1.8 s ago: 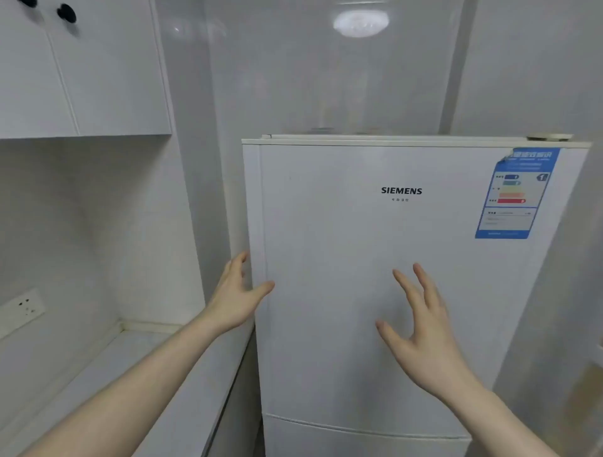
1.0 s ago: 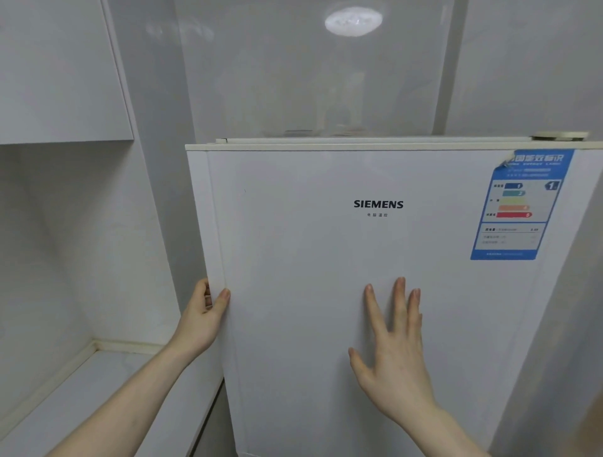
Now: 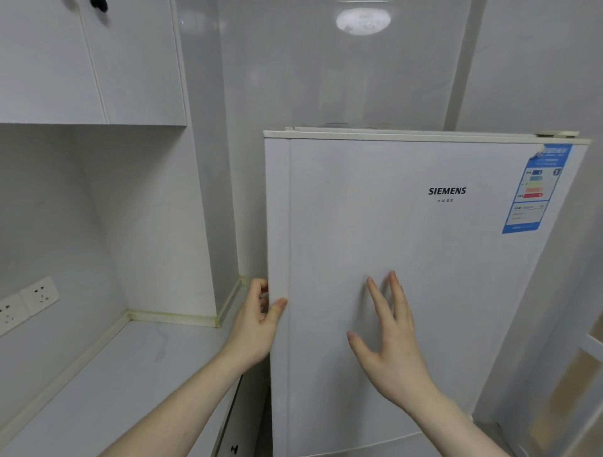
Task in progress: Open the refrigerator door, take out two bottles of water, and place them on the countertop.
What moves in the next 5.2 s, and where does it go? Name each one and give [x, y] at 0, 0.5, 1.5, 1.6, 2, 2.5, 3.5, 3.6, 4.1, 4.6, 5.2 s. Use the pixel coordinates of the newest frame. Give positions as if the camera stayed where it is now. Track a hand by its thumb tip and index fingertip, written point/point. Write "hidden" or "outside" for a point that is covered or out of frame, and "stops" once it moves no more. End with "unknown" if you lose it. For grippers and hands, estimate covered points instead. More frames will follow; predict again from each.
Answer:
white refrigerator door: [405, 287] [419, 313] outside outside outside outside outside outside outside outside outside
left hand: [282, 299]/[280, 293] [314, 391]/[309, 372] outside outside outside [408, 452]/outside outside outside outside outside unknown
right hand: [351, 332]/[371, 277] [347, 407]/[378, 334] outside outside outside outside outside outside outside outside unknown

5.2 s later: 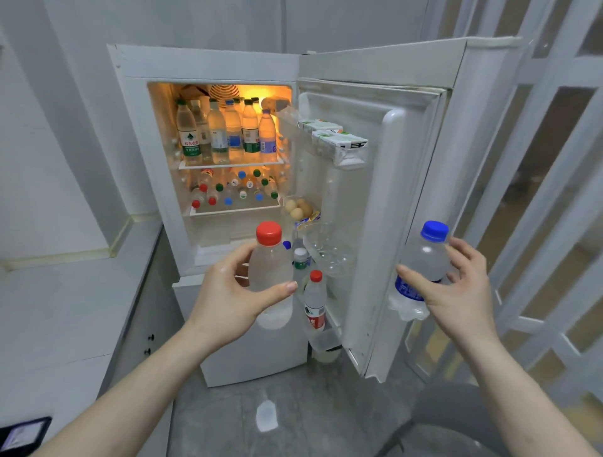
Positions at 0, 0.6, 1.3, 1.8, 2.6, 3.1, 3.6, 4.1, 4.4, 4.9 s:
white refrigerator door: [377, 207] [342, 207] [247, 185] [229, 169] [226, 153] [225, 144] [190, 144] [190, 144] [190, 144] hidden
clear unlabeled bottle with red cap: [271, 277] [203, 343] [180, 252] [161, 210] [128, 164] [142, 156] [139, 182] [74, 285] [35, 400] outside
small bottle with blue cap and blue label: [420, 271] [371, 305] [276, 232] [255, 200] [191, 169] [194, 175] [180, 199] [123, 266] [79, 341] outside
left hand: [292, 287]/[278, 252] [250, 314]/[234, 275] [190, 277]/[184, 255] [168, 224]/[150, 208] [158, 194]/[150, 178] [162, 192]/[147, 157] [143, 208]/[126, 201] [76, 308]/[29, 307] [43, 404]/outside unknown
right hand: [395, 271]/[416, 245] [353, 294]/[362, 262] [268, 250]/[268, 222] [250, 221]/[250, 201] [201, 195]/[201, 177] [198, 199]/[195, 183] [180, 214]/[170, 198] [127, 276]/[102, 261] [96, 340]/[54, 326] outside

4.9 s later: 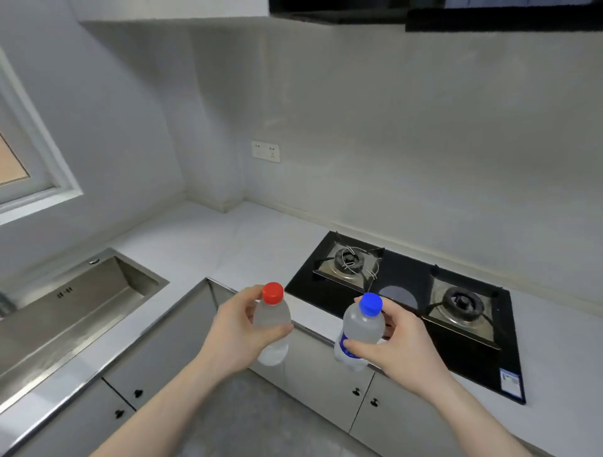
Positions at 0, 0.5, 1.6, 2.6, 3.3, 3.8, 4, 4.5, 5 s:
clear unlabeled bottle with red cap: [272, 324] [209, 276] [158, 243] [131, 235] [107, 225] [105, 224] [105, 224] [103, 218] [102, 221]
small bottle with blue cap and blue label: [360, 332] [275, 262] [203, 224] [169, 228] [134, 222] [121, 219] [121, 220] [117, 212] [116, 214]
left hand: [292, 327]/[281, 296] [221, 268]/[211, 251] [164, 232]/[157, 226] [130, 221]/[126, 220] [108, 212]/[103, 211] [106, 212]/[100, 211] [106, 212]/[100, 211] [100, 206]/[91, 204] [93, 220]/[89, 214]
right hand: [349, 350]/[357, 308] [268, 274]/[269, 251] [200, 232]/[200, 217] [166, 230]/[167, 222] [131, 222]/[133, 215] [119, 220]/[120, 215] [118, 220]/[119, 215] [124, 213]/[125, 200] [121, 207]/[114, 195]

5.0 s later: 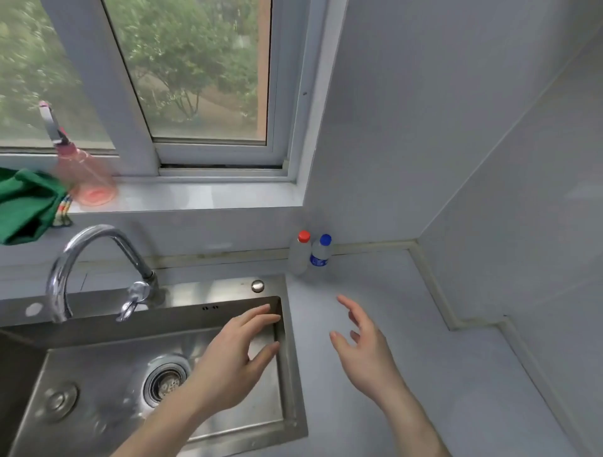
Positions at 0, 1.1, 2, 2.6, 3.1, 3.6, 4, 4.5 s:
left hand: [278, 342]/[281, 315] outside unknown
right hand: [333, 330]/[337, 296] outside unknown

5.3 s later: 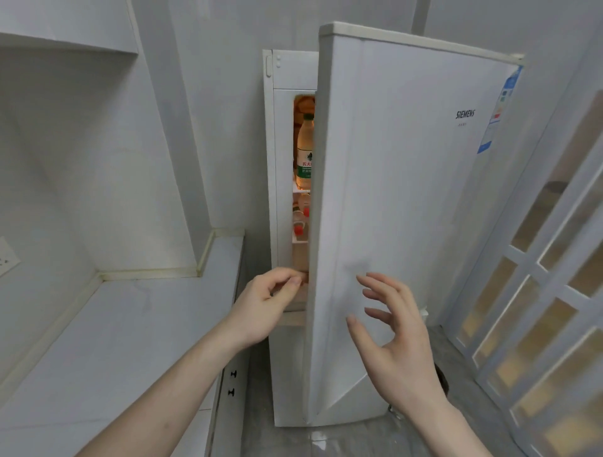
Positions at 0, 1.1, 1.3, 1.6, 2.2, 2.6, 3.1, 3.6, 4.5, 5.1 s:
white refrigerator door: [400, 212] [564, 270] stops
bottle with green cap and green-white label: [305, 153] [305, 153] [305, 153] [305, 153] [305, 153] [305, 153] [308, 145] [309, 150] [312, 167] [240, 259]
pale blue bottle with light blue cap: hidden [340, 153] [340, 153] [340, 153] [340, 153] [340, 153] [342, 150] [338, 151] [351, 164] [306, 234]
left hand: [297, 275]/[310, 277] [313, 270]/[333, 271] [330, 261]/[348, 259] [337, 251]/[355, 249] [331, 219]/[343, 213] [329, 164]/[325, 143] [321, 132]/[304, 118] [319, 138]/[306, 125] [322, 154]/[314, 135] [246, 244]/[242, 218]
right hand: [351, 317]/[358, 279] [428, 326]/[438, 292] [455, 323]/[471, 291] [468, 313]/[480, 283] [408, 241]/[412, 222] [353, 168]/[362, 145] [338, 142]/[351, 119] [333, 138]/[347, 128] [344, 155]/[356, 142] [296, 225]/[299, 205]

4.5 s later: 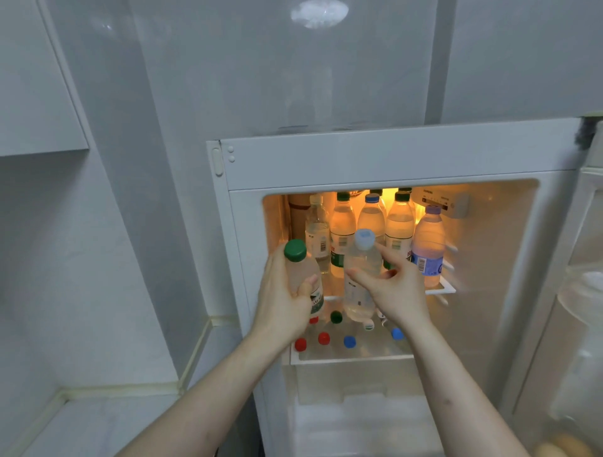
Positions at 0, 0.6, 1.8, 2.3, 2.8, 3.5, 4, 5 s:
bottle with green cap and green-white label: [303, 281] outside hidden hidden hidden hidden hidden hidden
pale blue bottle with light blue cap: [362, 276] outside hidden hidden hidden hidden hidden hidden
left hand: [312, 274]/[300, 245] outside unknown
right hand: [348, 270]/[367, 243] outside/[240, 447] unknown

